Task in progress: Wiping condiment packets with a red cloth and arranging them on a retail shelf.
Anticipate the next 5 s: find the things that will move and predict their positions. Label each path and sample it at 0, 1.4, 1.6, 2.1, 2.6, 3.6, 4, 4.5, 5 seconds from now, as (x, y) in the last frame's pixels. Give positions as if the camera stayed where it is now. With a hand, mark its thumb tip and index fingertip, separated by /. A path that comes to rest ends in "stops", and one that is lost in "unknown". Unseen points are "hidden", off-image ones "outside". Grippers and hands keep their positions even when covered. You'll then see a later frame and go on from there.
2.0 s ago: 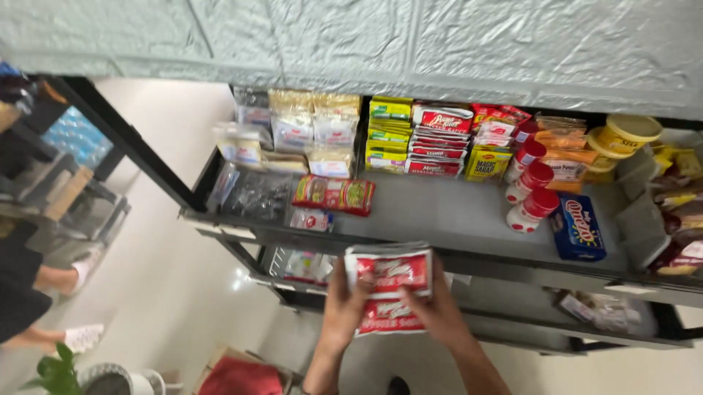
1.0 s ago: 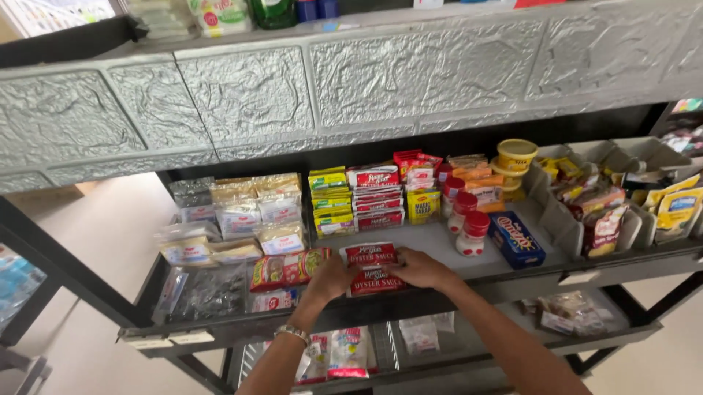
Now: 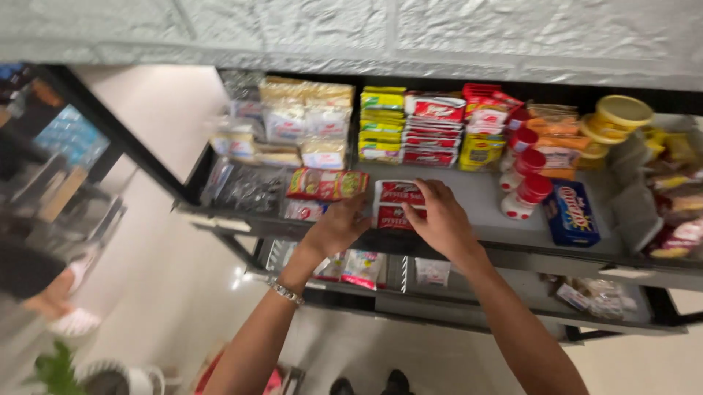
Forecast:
stack of red oyster sauce packets: (398, 204) (394, 219) (394, 215) (451, 234) stops
left hand: (371, 220)/(367, 197) (377, 225)/(374, 202) (378, 221)/(373, 211) (367, 257)/(360, 237) (341, 327)/(326, 290) outside outside (396, 253)/(396, 231) (400, 151)/(420, 130)
right hand: (404, 206)/(417, 179) (399, 221)/(412, 200) (400, 219)/(415, 199) (384, 253)/(396, 226) (349, 312)/(351, 282) outside outside/(302, 366) (484, 238)/(486, 217) (525, 146)/(517, 117)

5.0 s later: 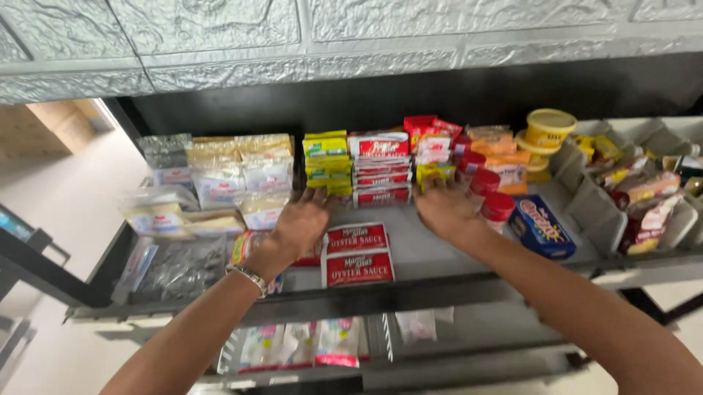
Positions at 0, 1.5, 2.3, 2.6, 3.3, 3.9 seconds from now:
clear tray of condiment sachets: (380, 168) (380, 168) (365, 179) (365, 179) (357, 208) outside
bunch of red Ginisa seasoning packets: (431, 126) (431, 126) (431, 126) (431, 126) (419, 155) (206, 358)
left hand: (315, 215)/(332, 194) (309, 204)/(318, 190) (313, 208)/(326, 196) (306, 215)/(326, 197) (292, 252)/(306, 236) outside
right hand: (429, 207)/(419, 182) (428, 192)/(426, 183) (426, 200)/(415, 180) (427, 204)/(414, 183) (427, 238)/(419, 223) (289, 392)/(288, 390)

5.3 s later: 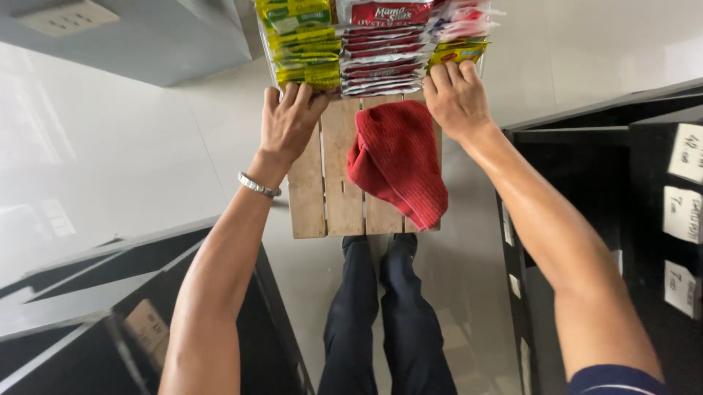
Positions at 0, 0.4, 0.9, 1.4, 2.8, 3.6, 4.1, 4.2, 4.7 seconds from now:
clear tray of condiment sachets: (379, 42) (375, 51) (367, 83) (342, 103) (342, 103) (353, 114) (359, 107) stops
red cloth: (398, 161) (398, 161) (398, 161) (398, 161) (378, 172) (434, 156) (433, 150) stops
bunch of red Ginisa seasoning packets: hidden (451, 7) (433, 44) (393, 71) (393, 71) (408, 82) (410, 65) stops
left hand: (312, 107)/(319, 105) (316, 113)/(323, 107) (312, 135)/(318, 123) (303, 158)/(281, 150) (280, 136)/(273, 124) (288, 133)/(275, 115) (293, 138)/(278, 119) (291, 138)/(277, 118) (288, 136)/(274, 116)
right hand: (433, 89)/(435, 89) (424, 95)/(425, 96) (418, 118)/(419, 119) (398, 157)/(426, 137) (375, 194)/(398, 153) (434, 125)/(445, 98) (436, 121)/(451, 92) (439, 119)/(450, 92) (441, 118)/(450, 93)

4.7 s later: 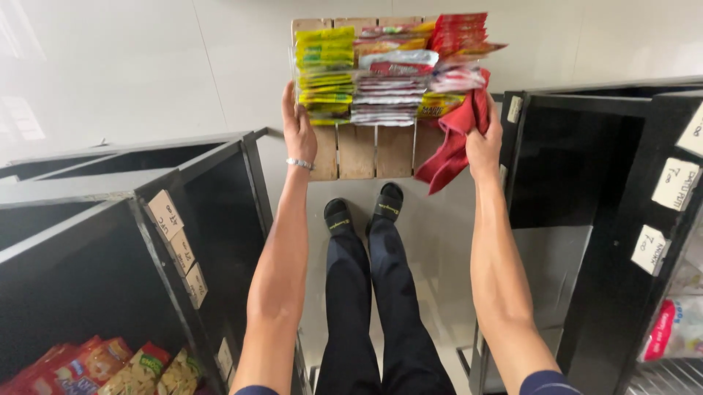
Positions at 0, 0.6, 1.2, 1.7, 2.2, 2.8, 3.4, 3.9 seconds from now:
clear tray of condiment sachets: (390, 77) (385, 76) (368, 80) stops
red cloth: (453, 143) (450, 143) (441, 167) (376, 205) (413, 120) (431, 91) (431, 94) (423, 93)
bunch of red Ginisa seasoning packets: (462, 36) (453, 45) (445, 53) (445, 53) (445, 53) (434, 54) (443, 48) (458, 44)
left hand: (302, 104)/(292, 80) (302, 104)/(285, 82) (306, 106)/(290, 85) (377, 211)/(371, 176) (399, 149)/(395, 118) (407, 114)/(416, 66) (411, 125)/(417, 69) (408, 119)/(409, 67)
right hand: (465, 113)/(479, 88) (455, 112)/(481, 89) (453, 161)/(484, 140) (400, 193)/(400, 175) (434, 93)/(455, 24) (442, 93)/(428, 48) (440, 74)/(439, 39) (455, 47)/(465, 36)

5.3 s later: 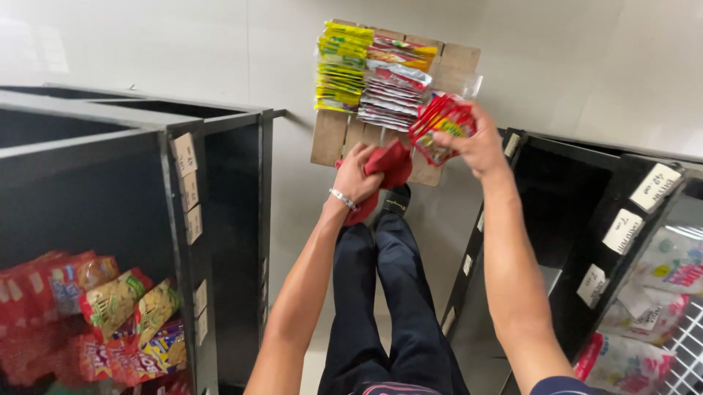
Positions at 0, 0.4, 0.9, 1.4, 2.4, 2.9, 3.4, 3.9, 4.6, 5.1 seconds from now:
red cloth: (384, 171) (320, 205) (313, 193) (315, 199) outside outside outside outside outside outside
bunch of red Ginisa seasoning packets: (442, 128) (334, 161) (310, 144) (308, 150) outside outside outside outside hidden outside
left hand: (377, 173)/(378, 144) (322, 188)/(303, 151) (312, 178)/(305, 145) (313, 180)/(301, 147) outside outside outside outside outside outside
right hand: (437, 137)/(447, 105) (331, 161)/(338, 138) (312, 153)/(326, 117) (307, 154)/(313, 136) outside outside outside outside unknown

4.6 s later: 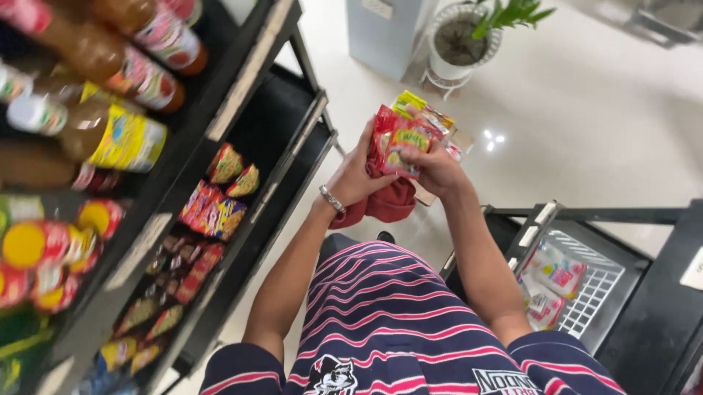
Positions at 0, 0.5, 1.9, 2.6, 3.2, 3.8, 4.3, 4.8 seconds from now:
red cloth: (384, 200) (372, 198) (446, 302) (432, 278) (426, 270) (448, 350) outside (429, 369)
bunch of red Ginisa seasoning packets: (402, 144) (416, 155) (518, 269) (519, 276) (506, 289) (525, 376) outside outside
left hand: (398, 178)/(368, 112) (392, 145)/(407, 131) (489, 263)/(506, 259) (492, 266)/(500, 268) (488, 281)/(494, 290) (510, 372)/(518, 380) outside outside
right hand: (405, 152)/(409, 108) (414, 165)/(438, 112) (527, 289)/(545, 285) (537, 301)/(552, 300) (488, 314)/(552, 310) (528, 391)/outside outside outside

